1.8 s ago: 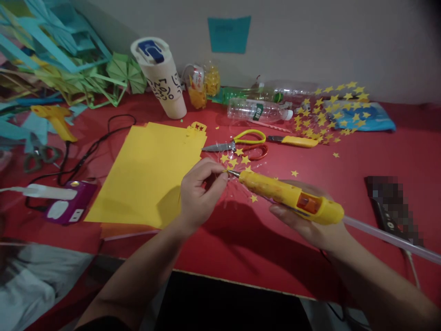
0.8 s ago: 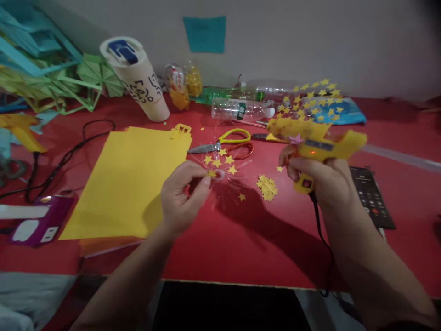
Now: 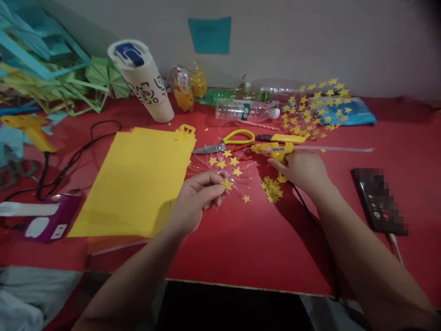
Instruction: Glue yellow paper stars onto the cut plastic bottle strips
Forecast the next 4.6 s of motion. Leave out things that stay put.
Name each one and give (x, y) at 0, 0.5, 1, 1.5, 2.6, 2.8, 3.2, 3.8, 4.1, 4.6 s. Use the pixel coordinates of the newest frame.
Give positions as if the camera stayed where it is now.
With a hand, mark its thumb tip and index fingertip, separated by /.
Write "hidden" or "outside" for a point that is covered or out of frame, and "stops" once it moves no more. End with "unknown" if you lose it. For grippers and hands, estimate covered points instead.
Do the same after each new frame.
yellow paper star: (227, 185) (231, 191) (239, 185) (240, 186) (230, 188) (230, 185) (231, 184) (230, 183) hidden hidden
left hand: (223, 187)/(223, 190) (227, 195)/(225, 195) (220, 186)/(221, 192) (218, 180)/(219, 172) (221, 182)/(228, 181) (220, 183)/(227, 182) (221, 182)/(230, 182) (224, 184)/(228, 183) (225, 184)/(227, 183) (228, 177)/(226, 177)
right hand: (271, 158)/(287, 168) (253, 187)/(251, 191) (248, 187)/(245, 195) (244, 185)/(241, 191) (235, 186)/(233, 193) (233, 184)/(233, 188) (231, 184)/(233, 185) (230, 182)/(232, 183) (232, 179)/(232, 177) (231, 181)/(224, 180)

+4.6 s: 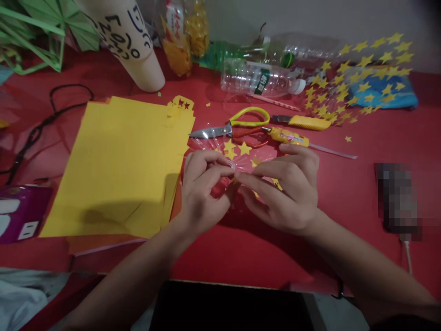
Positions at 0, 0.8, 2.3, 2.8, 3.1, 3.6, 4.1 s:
clear bottle top cut into strips: (232, 167) (231, 167) (230, 174) (242, 162) (243, 163) (248, 166) (246, 173)
yellow paper star: hidden (233, 177) hidden hidden hidden (262, 135) (240, 172)
left hand: (239, 175)/(236, 175) (234, 170)/(233, 176) (191, 138)/(191, 148) (199, 146)/(197, 146) (215, 150)/(210, 148) (223, 167)/(230, 153) (232, 179)/(229, 168)
right hand: (243, 181)/(235, 180) (242, 181)/(238, 188) (257, 168)/(251, 163) (257, 162)/(256, 149) (253, 158)/(249, 158) (275, 161)/(269, 164) (274, 183)/(273, 167)

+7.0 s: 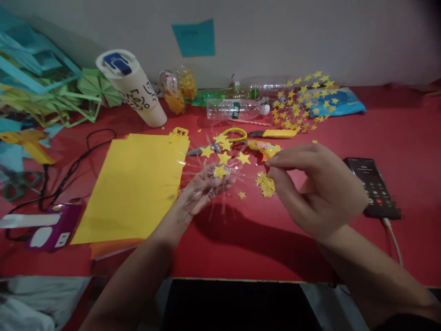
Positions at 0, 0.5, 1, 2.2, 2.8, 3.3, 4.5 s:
yellow hot glue gun: (267, 149) (267, 149) (267, 149) (267, 149) (267, 149) (267, 149) (293, 139)
clear bottle top cut into strips: (224, 172) (215, 169) (221, 169) stops
yellow paper star: (220, 171) (226, 164) (215, 162) (215, 165) stops
yellow paper star: (242, 195) (242, 195) (242, 195) (242, 195) (241, 199) (237, 206) (231, 184)
left hand: (215, 180)/(215, 166) (221, 177)/(212, 169) (224, 175)/(217, 169) (192, 178)/(193, 154) (179, 164)/(166, 139) (235, 205)/(232, 212) (227, 186)/(227, 196)
right hand: (274, 170)/(264, 175) (253, 173)/(251, 177) (238, 169)/(235, 161) (256, 197)/(258, 201) (253, 204)/(249, 207) (241, 205)/(239, 210) (281, 159)/(284, 155)

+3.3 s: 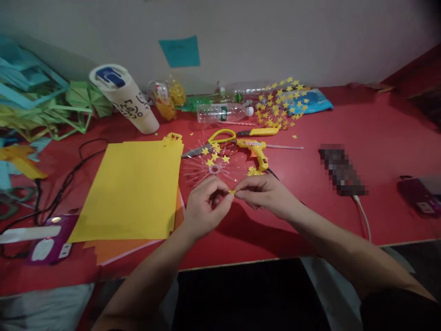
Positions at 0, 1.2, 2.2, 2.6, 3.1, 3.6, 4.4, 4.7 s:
yellow hot glue gun: (255, 149) (273, 135) (274, 169) (262, 185) (266, 186) (265, 186) (266, 186) (290, 141)
yellow paper star: (232, 192) (224, 175) (227, 179) (208, 171) (207, 170) (208, 170) (209, 173) (217, 172)
left hand: (230, 194)/(228, 199) (221, 179)/(223, 187) (224, 185)/(225, 193) (206, 177)/(210, 182) (205, 176)/(209, 181) (205, 176)/(210, 182) (207, 178)/(214, 186) (213, 178)/(217, 184)
right hand: (235, 193)/(234, 198) (265, 152)/(267, 149) (245, 180)/(244, 183) (244, 195)/(245, 196) (242, 192)/(251, 201) (241, 194)/(243, 201) (241, 191)/(248, 196) (271, 153)/(275, 154)

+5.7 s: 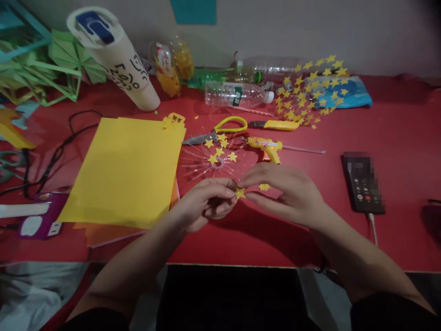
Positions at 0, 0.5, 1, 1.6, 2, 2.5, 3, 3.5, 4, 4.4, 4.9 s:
yellow paper star: (240, 193) (232, 190) (241, 176) (232, 171) (234, 171) (231, 173) (230, 175) (231, 175) (232, 171) (229, 169) (228, 171)
left hand: (234, 196)/(231, 199) (227, 192)/(222, 197) (227, 181)/(226, 181) (218, 173)/(228, 159) (217, 169)/(229, 154) (219, 171)/(229, 160) (219, 178)/(229, 172) (223, 174)/(229, 172) (221, 174)/(228, 172) (222, 171)/(226, 170) (224, 168)/(225, 170)
right hand: (245, 195)/(237, 195) (236, 189)/(232, 193) (244, 174)/(240, 180) (238, 169)/(235, 174) (241, 168)/(236, 174) (238, 171)/(234, 175) (236, 175)/(233, 177) (235, 174)/(234, 175) (235, 170)/(234, 169) (234, 174)/(230, 180) (235, 173)/(229, 177)

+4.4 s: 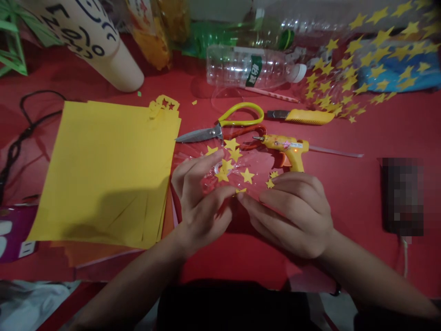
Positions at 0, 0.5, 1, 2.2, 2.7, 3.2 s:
clear bottle top cut into strips: (221, 169) (222, 169) (221, 171) (221, 176) (223, 174) (233, 195)
yellow paper star: (222, 176) (222, 176) (221, 176) (231, 178) hidden hidden
yellow paper star: (240, 191) (240, 195) (235, 186) (245, 174) hidden hidden
left hand: (230, 190)/(236, 194) (232, 187)/(236, 195) (227, 191)/(232, 191) (164, 153)/(178, 157) (176, 145)/(177, 151) (205, 220)/(225, 169)
right hand: (249, 205)/(242, 210) (251, 204)/(241, 206) (272, 194)/(258, 192) (259, 210)/(262, 220) (282, 183)/(274, 192) (284, 197)/(253, 183)

